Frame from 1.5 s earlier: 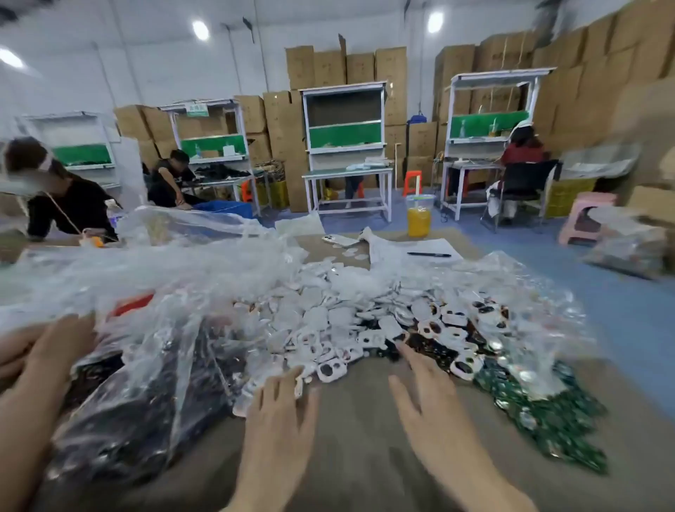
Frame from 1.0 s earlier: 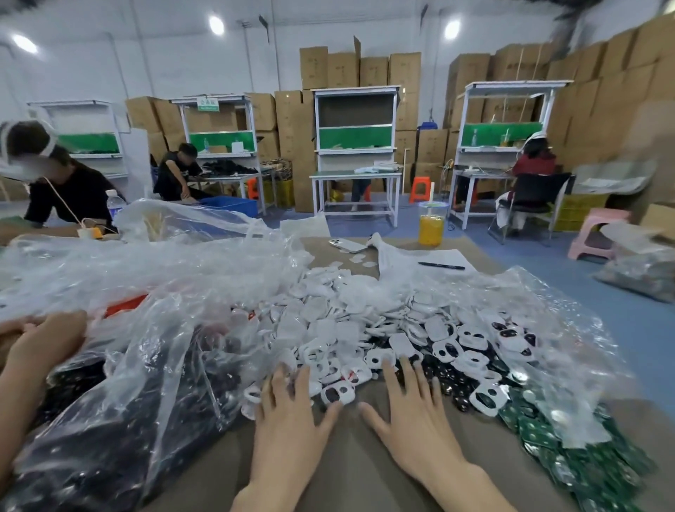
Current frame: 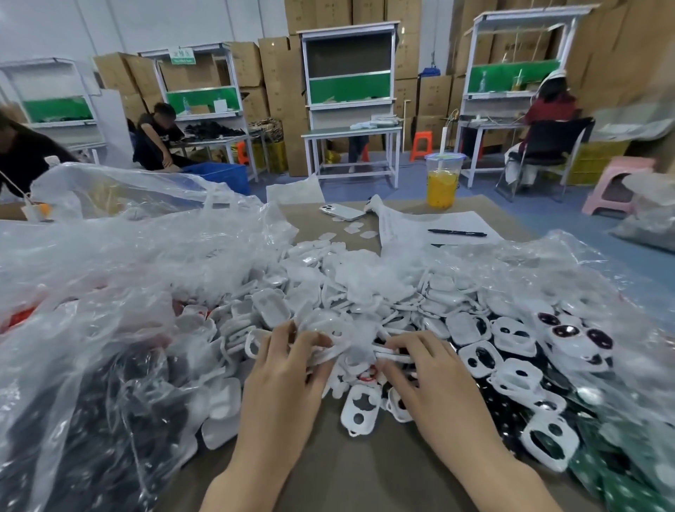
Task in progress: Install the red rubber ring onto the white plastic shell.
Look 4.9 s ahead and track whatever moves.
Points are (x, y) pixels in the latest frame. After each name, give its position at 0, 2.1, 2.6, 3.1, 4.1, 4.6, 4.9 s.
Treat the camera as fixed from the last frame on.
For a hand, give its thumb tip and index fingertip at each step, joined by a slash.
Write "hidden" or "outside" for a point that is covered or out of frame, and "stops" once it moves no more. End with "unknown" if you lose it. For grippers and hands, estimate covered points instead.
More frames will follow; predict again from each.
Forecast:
white plastic shell: hidden (461, 330) (461, 330) (460, 328) (459, 322) (435, 328) (416, 339)

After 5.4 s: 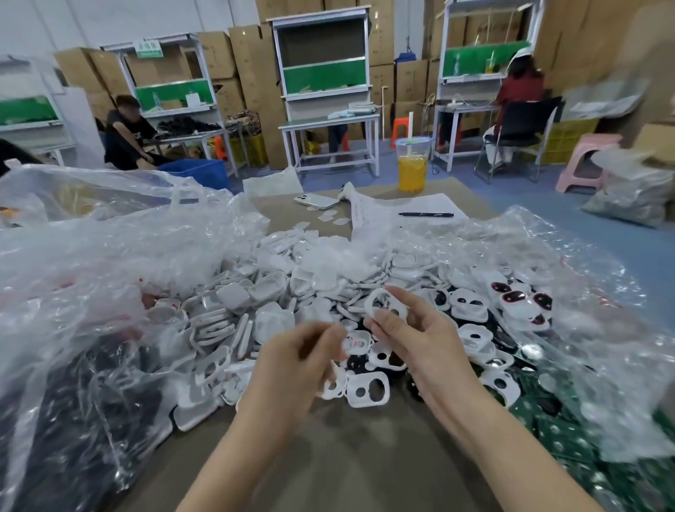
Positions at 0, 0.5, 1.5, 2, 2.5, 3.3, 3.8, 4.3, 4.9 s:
white plastic shell: (385, 305) (382, 321) (394, 322) (398, 326) (396, 326) (390, 332) (389, 330) (394, 330) (369, 319)
red rubber ring: (335, 369) (360, 301) (363, 303) (355, 308) (362, 316) (360, 325) (361, 320) (367, 326) (360, 310)
left hand: (340, 328)/(349, 347) (356, 305)/(368, 305) (361, 307)/(362, 301) (354, 311)/(359, 316) (355, 314)/(357, 317) (356, 327)/(355, 326) (361, 319)/(350, 326) (367, 326)/(358, 330) (359, 309)/(351, 318)
right hand: (379, 313)/(381, 286) (375, 306)/(366, 291) (368, 311)/(368, 305) (364, 313)/(364, 311) (366, 317)/(363, 314) (362, 318)/(355, 315) (364, 320)/(358, 313) (371, 322)/(362, 322) (372, 318)/(363, 303)

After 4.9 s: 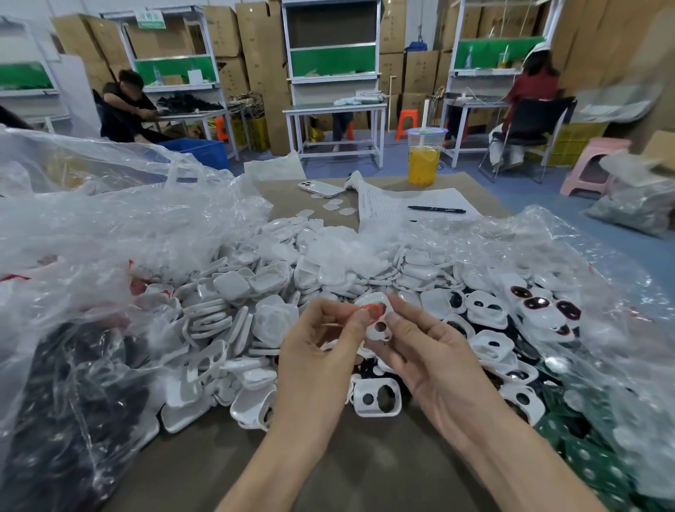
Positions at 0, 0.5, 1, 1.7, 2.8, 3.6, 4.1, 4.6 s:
white plastic shell: (376, 317) (373, 317) (371, 318) (368, 323) (375, 334) (377, 325) (370, 331) (365, 333)
red rubber ring: (373, 310) (369, 314) (366, 314) (361, 320) (368, 321) (375, 311) (369, 317) (364, 322)
left hand: (375, 309)/(364, 320) (363, 309)/(365, 308) (359, 316)/(365, 311) (357, 318)/(363, 310) (371, 329)/(371, 313) (368, 323)/(366, 304) (359, 324)/(362, 299) (366, 323)/(358, 309)
right hand: (388, 321)/(377, 303) (382, 321)/(376, 306) (378, 320)/(374, 310) (374, 324)/(371, 317) (382, 323)/(372, 313) (389, 316)/(376, 310) (384, 319)/(367, 312) (379, 318)/(365, 311)

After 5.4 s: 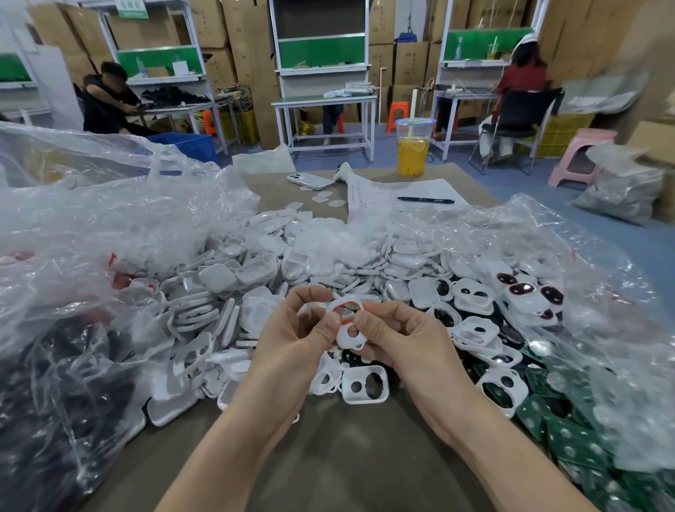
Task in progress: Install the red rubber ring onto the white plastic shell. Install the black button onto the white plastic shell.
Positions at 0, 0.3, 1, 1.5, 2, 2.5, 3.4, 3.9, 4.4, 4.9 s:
white plastic shell: (347, 322) (348, 321) (351, 315) (351, 320) (358, 317) (362, 318) (405, 296) (402, 297) (402, 297) (422, 311)
red rubber ring: (347, 311) (348, 310) (351, 306) hidden hidden hidden (411, 287) (404, 287) (403, 288) hidden
black oval button: hidden hidden hidden hidden hidden hidden hidden hidden (341, 342) (358, 310)
left hand: (340, 317)/(340, 301) (337, 312)/(337, 297) (344, 303)/(352, 288) (349, 297)/(356, 298) (358, 294)/(369, 290) (358, 299)/(373, 288) (346, 337)/(349, 311) (341, 333)/(334, 328) (347, 345)/(341, 337) (351, 314)/(361, 293)
right hand: (360, 311)/(350, 308) (360, 310)/(352, 307) (358, 309)/(358, 303) (352, 314)/(348, 303) (365, 304)/(354, 294) (365, 306)/(355, 299) (416, 280)/(410, 277) (408, 282)/(409, 279) (409, 281)/(409, 273) (401, 287)/(397, 274)

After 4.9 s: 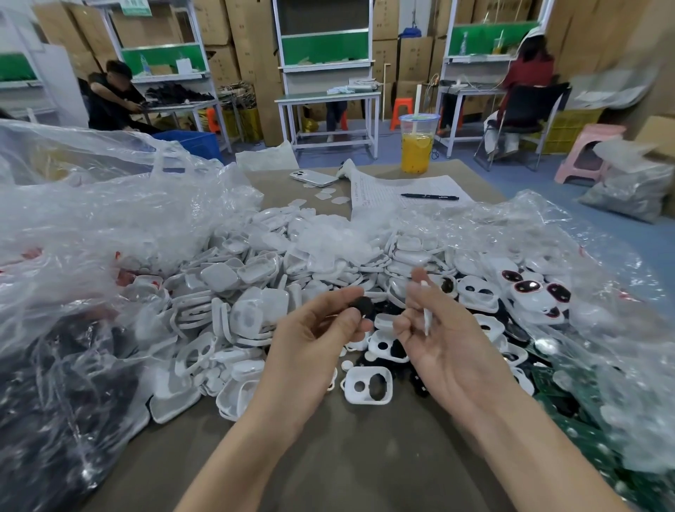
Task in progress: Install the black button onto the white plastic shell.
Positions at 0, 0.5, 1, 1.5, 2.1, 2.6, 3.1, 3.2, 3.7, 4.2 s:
white plastic shell: (426, 308) (397, 318) (410, 311) (406, 319) (395, 306) (371, 308) (361, 310) (361, 309) (358, 309) (387, 302)
black oval button: (362, 307) (354, 315) (364, 300) (368, 304) (373, 308) (370, 300) (361, 301) (361, 299) (358, 301) (387, 293)
left hand: (355, 311)/(365, 290) (347, 310)/(363, 306) (356, 309)/(361, 283) (367, 308)/(360, 315) (360, 307)/(366, 312) (362, 302)/(362, 306) (355, 303)/(347, 286) (355, 304)/(352, 281) (354, 299)/(353, 280) (341, 292)/(358, 291)
right hand: (405, 284)/(401, 271) (364, 307)/(347, 304) (377, 300)/(368, 292) (381, 285)/(361, 305) (382, 297)/(376, 288) (373, 303)/(364, 292) (370, 305)/(356, 294) (370, 305)/(357, 292) (362, 306)/(358, 296) (387, 290)/(391, 284)

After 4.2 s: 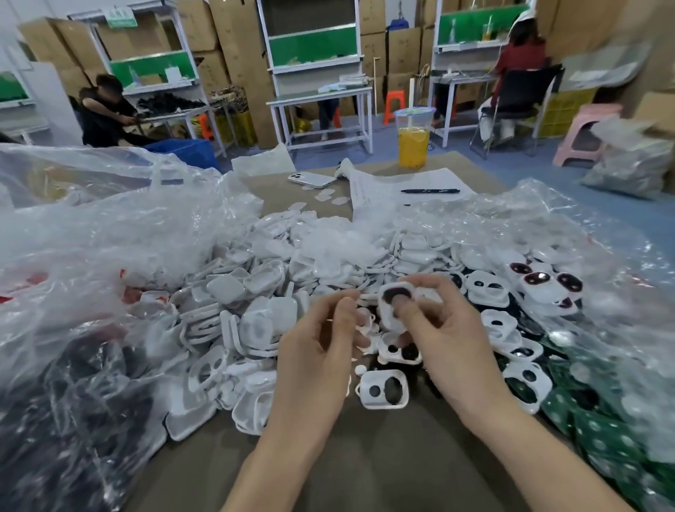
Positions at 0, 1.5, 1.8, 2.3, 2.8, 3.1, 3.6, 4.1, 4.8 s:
white plastic shell: (398, 305) (410, 301) (407, 300) (397, 308) (393, 310) (387, 313) (374, 319) stops
black oval button: (397, 296) (416, 293) (414, 292) (407, 299) hidden hidden hidden hidden (384, 311)
small white round button: hidden (372, 330) (381, 319) (366, 308) (361, 312) hidden hidden hidden hidden
left hand: (350, 299)/(367, 296) (379, 333)/(387, 333) (379, 315)/(391, 307) (361, 310)/(378, 307) (362, 309)/(366, 300) (372, 315)/(376, 306) (369, 318)/(362, 298) (368, 318)/(363, 297) (367, 315)/(372, 303)
right hand: (396, 293)/(400, 287) (413, 286)/(410, 283) (411, 288)/(396, 278) (401, 291)/(394, 294) (396, 295)/(392, 295) (388, 300)/(382, 297) (382, 305)/(373, 298) (383, 304)/(372, 298) (378, 312)/(373, 302)

